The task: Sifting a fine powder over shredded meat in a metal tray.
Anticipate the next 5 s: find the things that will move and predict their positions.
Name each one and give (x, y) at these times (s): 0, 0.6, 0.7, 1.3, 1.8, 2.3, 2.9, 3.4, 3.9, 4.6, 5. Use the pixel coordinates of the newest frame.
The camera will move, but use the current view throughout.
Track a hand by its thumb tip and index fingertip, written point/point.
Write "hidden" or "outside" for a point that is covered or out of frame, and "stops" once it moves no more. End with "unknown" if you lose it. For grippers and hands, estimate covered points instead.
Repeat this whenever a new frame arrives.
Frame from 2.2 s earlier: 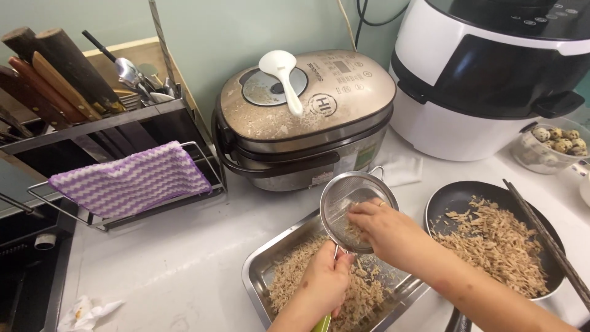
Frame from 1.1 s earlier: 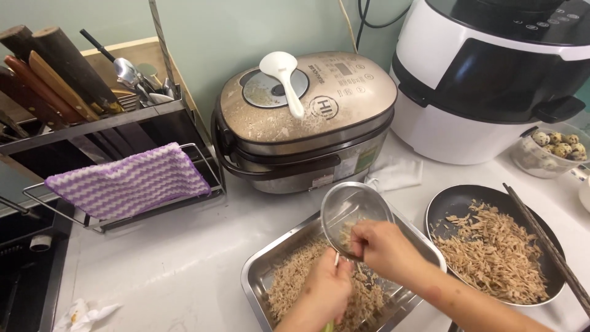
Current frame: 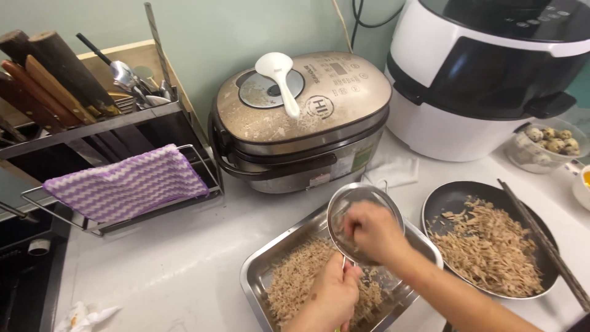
metal mesh strainer with green handle: (363, 226) (357, 227) (359, 228) (367, 231) (365, 224) (351, 220) (360, 221) (347, 224) (327, 224) (346, 230) (395, 237)
small clump of shredded meat: (344, 229) (356, 237) (356, 235) (362, 232) (363, 230) (356, 231) (355, 222) (347, 242) (338, 276) hidden hidden
left hand: (360, 268)/(355, 274) (350, 270)/(349, 267) (351, 271)/(348, 272) (361, 271)/(358, 265) (356, 264)/(353, 267) (344, 262)/(341, 267) (352, 262)/(346, 264) (336, 266)/(330, 268) (297, 263)/(286, 267) (332, 271)/(332, 280) (379, 273)/(379, 280)
right hand: (355, 234)/(352, 236) (375, 212)/(364, 206) (369, 219)/(360, 207) (369, 225)/(370, 220) (369, 222)/(367, 215) (363, 236)/(359, 231) (360, 212)/(351, 211) (361, 232)/(351, 233) (359, 244)/(323, 241) (421, 206)/(415, 200) (451, 256)/(439, 243)

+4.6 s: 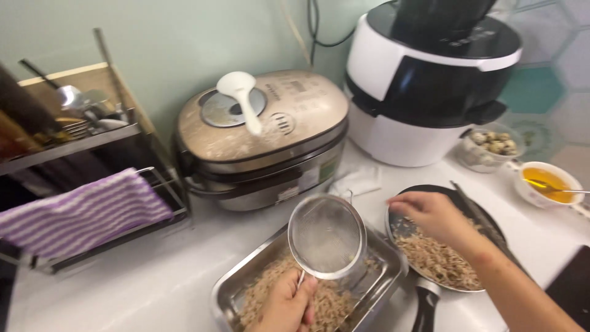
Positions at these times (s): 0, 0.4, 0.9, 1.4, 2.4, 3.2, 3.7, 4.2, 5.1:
metal mesh strainer with green handle: (325, 239) (373, 241) (385, 245) (364, 235) (343, 231) (331, 218) (334, 233) (343, 234) (332, 228)
handful of shredded meat: hidden (430, 252) (424, 222) (352, 242) (343, 239) (330, 225) (328, 241) (325, 241) (321, 242)
left hand: (314, 280)/(315, 290) (360, 278)/(361, 285) (376, 280)/(372, 288) (358, 273)/(357, 275) (338, 269)/(339, 263) (325, 259)/(328, 262) (331, 271)/(332, 271) (339, 276)/(341, 277) (330, 271)/(332, 273)
right hand: (394, 209)/(388, 204) (426, 255)/(414, 243) (427, 219)/(421, 220) (347, 242)/(341, 237) (349, 224)/(338, 221) (339, 240)/(328, 234) (344, 255)/(337, 256) (336, 254)/(334, 255) (327, 248)/(320, 242)

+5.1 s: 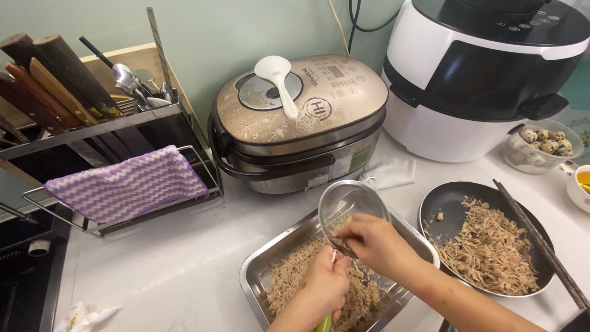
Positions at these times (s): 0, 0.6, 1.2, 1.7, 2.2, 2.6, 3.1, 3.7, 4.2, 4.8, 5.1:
metal mesh strainer with green handle: (352, 221) (367, 230) (357, 225) (362, 224) (350, 226) (365, 231) (356, 226) (348, 221) (351, 224) (349, 220) (358, 224)
handful of shredded meat: (340, 234) (354, 238) (358, 234) (356, 227) (353, 222) (371, 248) (355, 231) (344, 229) (342, 235) (337, 229) (355, 236)
left hand: (348, 264)/(349, 267) (364, 270)/(360, 273) (350, 267)/(355, 269) (359, 263)/(356, 270) (345, 267)/(347, 259) (362, 273)/(361, 274) (350, 266)/(352, 270) (348, 263)/(351, 262) (345, 263)/(349, 262) (345, 260)/(344, 266) (357, 265)/(355, 264)
right hand: (347, 241)/(340, 235) (357, 230)/(347, 231) (357, 214)/(349, 204) (358, 216)/(353, 211) (362, 225)/(356, 225) (371, 223)/(365, 226) (365, 220)/(355, 220) (363, 232)/(360, 235) (359, 236)/(358, 238) (358, 244)/(355, 242) (362, 218)/(360, 219)

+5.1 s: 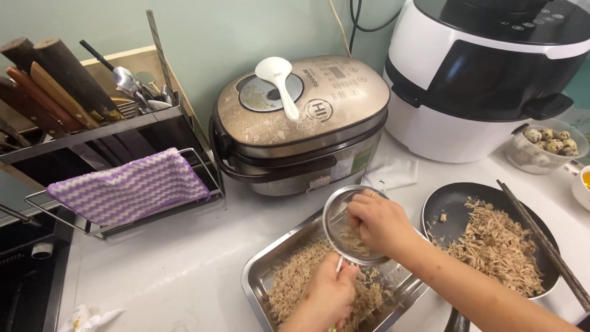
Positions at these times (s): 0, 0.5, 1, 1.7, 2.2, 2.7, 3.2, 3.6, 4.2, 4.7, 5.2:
handful of shredded meat: (355, 239) (359, 241) (351, 239) (344, 226) (342, 234) (356, 229) (360, 218) (366, 237) (360, 237) (356, 231) (350, 232)
right hand: (362, 221)/(359, 222) (366, 226)/(365, 226) (355, 236)/(364, 234) (362, 245)/(347, 233) (361, 253)/(349, 253) (360, 242)/(356, 241) (368, 225)/(366, 228) (363, 216)/(360, 214) (367, 219)/(364, 217) (356, 225)/(347, 223) (351, 224)/(345, 223)

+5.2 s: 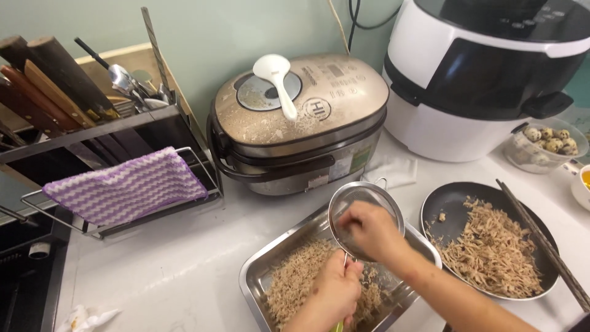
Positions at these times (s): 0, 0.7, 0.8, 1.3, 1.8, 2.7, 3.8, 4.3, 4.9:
metal mesh strainer with green handle: (364, 224) (357, 227) (353, 223) (364, 226) (362, 226) (351, 219) (358, 227) (351, 224) (361, 228)
handful of shredded meat: (349, 231) (360, 237) (354, 242) (348, 234) (345, 242) (344, 226) (348, 243) (351, 241) (359, 230)
left hand: (361, 264)/(356, 271) (354, 266)/(354, 266) (350, 261)/(347, 265) (362, 265)/(356, 272) (353, 267)/(352, 263) (347, 257)/(346, 261) (353, 269)/(353, 271) (346, 265)/(344, 269) (356, 266)/(351, 272)
right hand: (350, 223)/(345, 222) (367, 219)/(360, 221) (365, 238)/(353, 238) (351, 227)/(342, 224) (348, 235)/(340, 231) (358, 242)/(351, 245) (351, 244)/(344, 244) (360, 224)/(348, 224) (367, 219)/(365, 219)

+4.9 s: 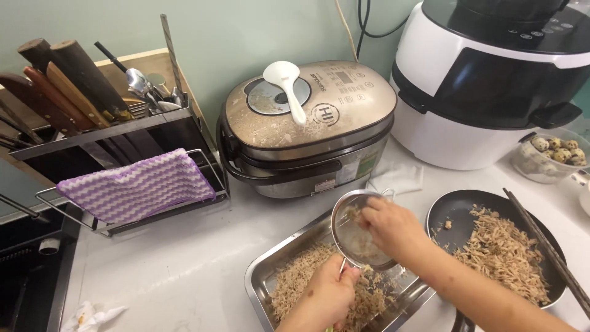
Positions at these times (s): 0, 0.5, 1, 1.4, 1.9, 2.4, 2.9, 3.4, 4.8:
metal mesh strainer with green handle: (365, 232) (359, 232) (362, 239) (355, 228) (369, 234) (364, 234) (363, 233) (365, 234) (352, 228)
handful of shredded meat: (363, 234) (360, 238) (354, 240) (350, 235) (355, 243) (360, 240) (357, 241) (358, 242) (349, 235)
left hand: (359, 270)/(355, 277) (355, 271)/(355, 271) (353, 277)/(347, 282) (349, 271)/(345, 277) (357, 277)/(349, 281) (359, 276)/(354, 280) (356, 274)/(351, 278) (358, 275)/(353, 280) (347, 268)/(348, 266)
right hand: (371, 224)/(369, 224) (370, 224)/(365, 220) (369, 227)/(368, 229) (377, 218)/(367, 210) (358, 251)/(348, 233) (387, 220)/(359, 211) (368, 236)/(367, 233) (375, 236)/(372, 227) (375, 249)/(376, 247)

